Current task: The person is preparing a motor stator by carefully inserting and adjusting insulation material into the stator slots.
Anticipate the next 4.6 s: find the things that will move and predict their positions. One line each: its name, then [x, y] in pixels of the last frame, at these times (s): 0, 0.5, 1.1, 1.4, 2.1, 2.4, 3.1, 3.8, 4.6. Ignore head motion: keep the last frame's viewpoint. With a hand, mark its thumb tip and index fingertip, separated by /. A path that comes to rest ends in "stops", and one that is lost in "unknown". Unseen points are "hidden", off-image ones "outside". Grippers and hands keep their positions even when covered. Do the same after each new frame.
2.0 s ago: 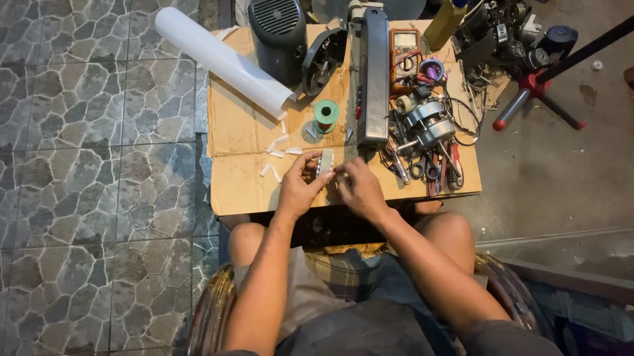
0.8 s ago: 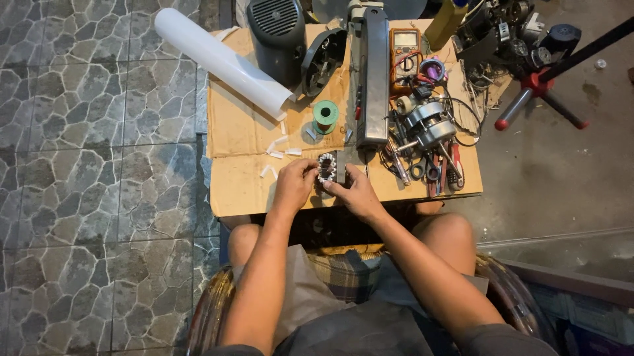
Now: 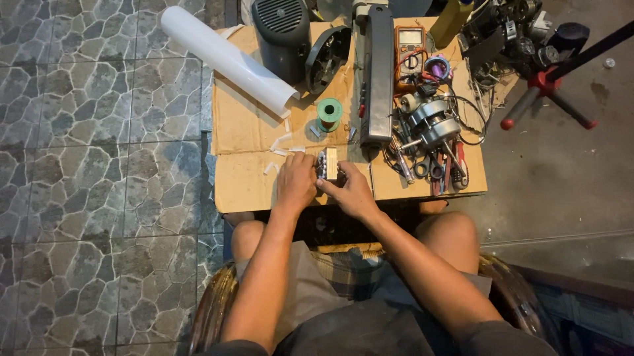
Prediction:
left hand: [312, 171]/[313, 164] [318, 170]/[318, 166] [306, 165]/[303, 166] [306, 162]/[302, 149] [317, 157]/[313, 148] [319, 169]/[312, 152] [340, 176]/[323, 150] [310, 162]/[313, 150] [312, 167]/[313, 154]
right hand: [317, 180]/[332, 176] [326, 179]/[335, 172] [322, 180]/[331, 175] [319, 180]/[334, 174] [346, 165]/[340, 149] [341, 168]/[339, 162] [347, 172]/[340, 150] [334, 189]/[339, 143] [343, 195]/[336, 151]

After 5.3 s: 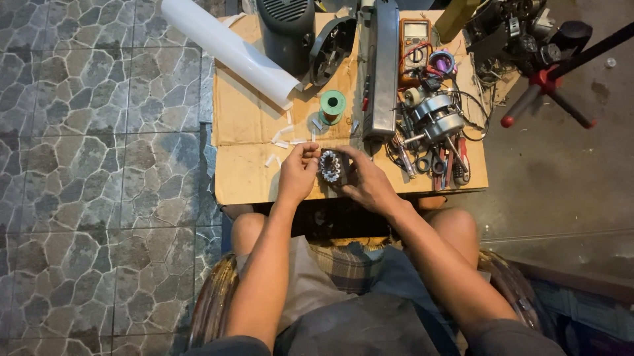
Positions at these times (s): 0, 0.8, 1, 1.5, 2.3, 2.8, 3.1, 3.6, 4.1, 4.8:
metal motor stator with white slot insulation: [334, 166] [334, 161] [333, 161] [328, 160] [333, 161] [323, 160] [320, 163] stops
small white insulation strip: hidden hidden hidden [298, 149] [353, 175] [341, 167] [333, 162] stops
left hand: [312, 161]/[315, 148] [304, 142]/[304, 128] [312, 138]/[312, 130] [303, 147]/[303, 146] [344, 166]/[342, 158] [322, 184]/[324, 140] [321, 186]/[319, 143] [321, 186]/[322, 145] stops
right hand: [344, 188]/[338, 144] [335, 183]/[338, 137] [339, 184]/[336, 139] [330, 182]/[324, 137] [351, 177]/[352, 169] [345, 169]/[345, 164] [339, 165]/[338, 161] [337, 164]/[337, 163] stops

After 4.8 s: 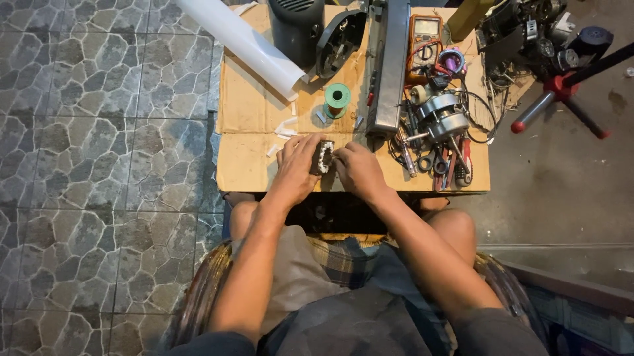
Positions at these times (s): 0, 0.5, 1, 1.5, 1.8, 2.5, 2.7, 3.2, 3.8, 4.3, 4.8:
metal motor stator with white slot insulation: [323, 157] [322, 157] [323, 156] [323, 156] [322, 155] [317, 159] [315, 162] [295, 177] [290, 179] [285, 179] [277, 174]
green spool of copper wire: [337, 100] [337, 100] [337, 100] [337, 100] [337, 100] [337, 100] [337, 100] [336, 111] [335, 124] [336, 122] [333, 132]
left hand: [319, 179]/[325, 137] [320, 179]/[323, 138] [320, 177]/[324, 136] [321, 178]/[325, 136] [320, 178]/[325, 134] [316, 178]/[311, 133] [312, 179]/[308, 136] [290, 196]/[286, 151] [281, 203]/[283, 144] [275, 199]/[281, 142] [254, 192]/[274, 139]
right hand: [336, 161]/[336, 157] [333, 156]/[335, 155] [333, 162]/[337, 153] [336, 161]/[340, 151] [343, 158]/[353, 152] [340, 163]/[337, 155] [340, 167]/[336, 160] [328, 112]/[327, 96] [327, 107]/[347, 102] [317, 119]/[338, 103] [325, 123]/[348, 118]

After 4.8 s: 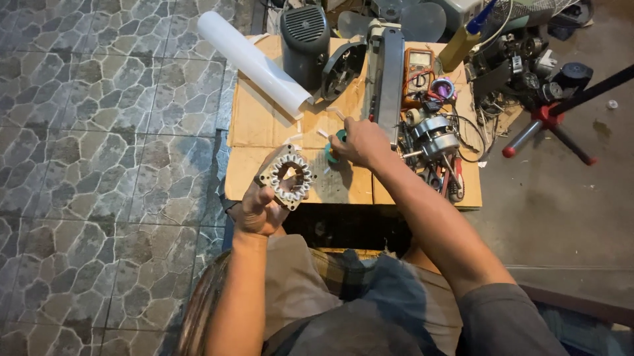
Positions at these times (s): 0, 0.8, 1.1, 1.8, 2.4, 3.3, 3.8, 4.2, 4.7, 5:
metal motor stator with white slot insulation: [288, 177] [295, 179] [296, 180] [270, 162] [221, 152] [314, 180] [326, 188] [329, 189] [329, 192] [319, 191]
green spool of copper wire: [337, 146] [338, 160] [341, 161] [367, 137] [353, 140] [348, 124] stops
left hand: [268, 192]/[286, 147] [281, 190]/[296, 148] [284, 194]/[297, 147] [251, 167]/[270, 141] [191, 154]/[208, 128] [312, 200]/[312, 149] [325, 215]/[325, 159] [327, 211]/[329, 164] [325, 214]/[330, 168] [304, 206]/[325, 161]
right hand: [329, 138]/[350, 134] [336, 170]/[334, 144] [336, 168]/[344, 148] [381, 124]/[369, 127] [346, 144]/[352, 124] [331, 196]/[334, 172] [346, 194]/[349, 192] [350, 215]/[332, 201] [345, 216]/[328, 206] [348, 205]/[333, 190]

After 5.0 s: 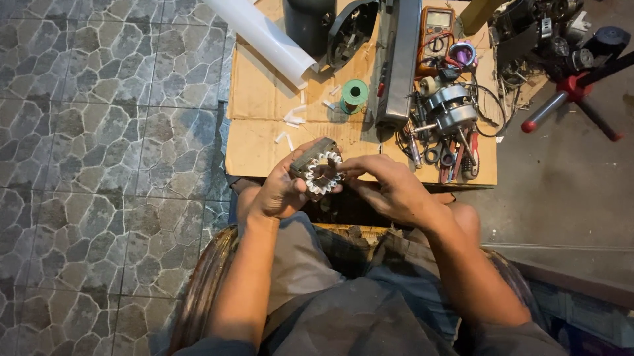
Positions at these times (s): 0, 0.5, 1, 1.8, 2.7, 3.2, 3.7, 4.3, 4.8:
metal motor stator with white slot insulation: [319, 169] [322, 168] [321, 167] [321, 165] [324, 167] [325, 166] [329, 165] [332, 164] [334, 164]
left hand: [303, 186]/[327, 137] [312, 190]/[327, 139] [300, 169]/[328, 138] [298, 168]/[328, 139] [306, 182]/[327, 136] [306, 177]/[327, 135] [319, 177]/[330, 139] [335, 182]/[317, 155] [340, 184]/[321, 160]
right hand: [351, 184]/[335, 169] [353, 172]/[348, 173] [351, 170]/[346, 170] [351, 173]/[345, 167] [346, 176]/[346, 164] [351, 171]/[350, 164] [356, 166]/[353, 163] [349, 168]/[347, 167] [341, 167]/[344, 168]

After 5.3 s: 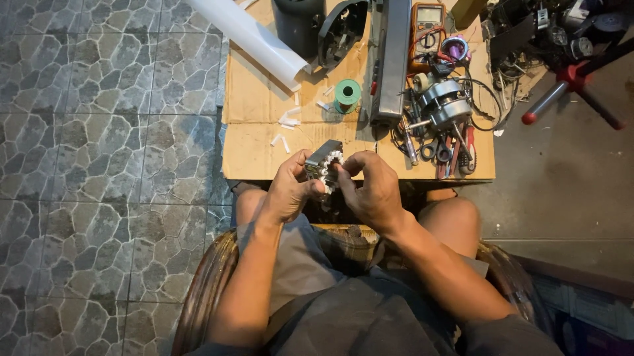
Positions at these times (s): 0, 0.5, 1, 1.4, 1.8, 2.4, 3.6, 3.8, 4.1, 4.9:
metal motor stator with white slot insulation: [326, 167] [322, 168] [321, 168] [321, 168] [321, 168] [333, 168] [352, 183] [353, 183] [351, 184] [335, 158]
left hand: [330, 186]/[321, 166] [325, 183]/[319, 160] [320, 183]/[309, 161] [323, 185]/[315, 165] [323, 184]/[314, 162] [343, 198]/[320, 162] [329, 169]/[327, 173] [330, 167]/[328, 171] [330, 168]/[329, 170] [318, 162]/[327, 157]
right hand: [341, 166]/[348, 167] [348, 174]/[350, 163] [344, 178]/[339, 176] [343, 172]/[337, 172] [347, 174]/[341, 173] [341, 170]/[340, 154] [342, 172]/[342, 157] [343, 173]/[342, 158] [343, 174]/[342, 159] [336, 152]/[338, 159]

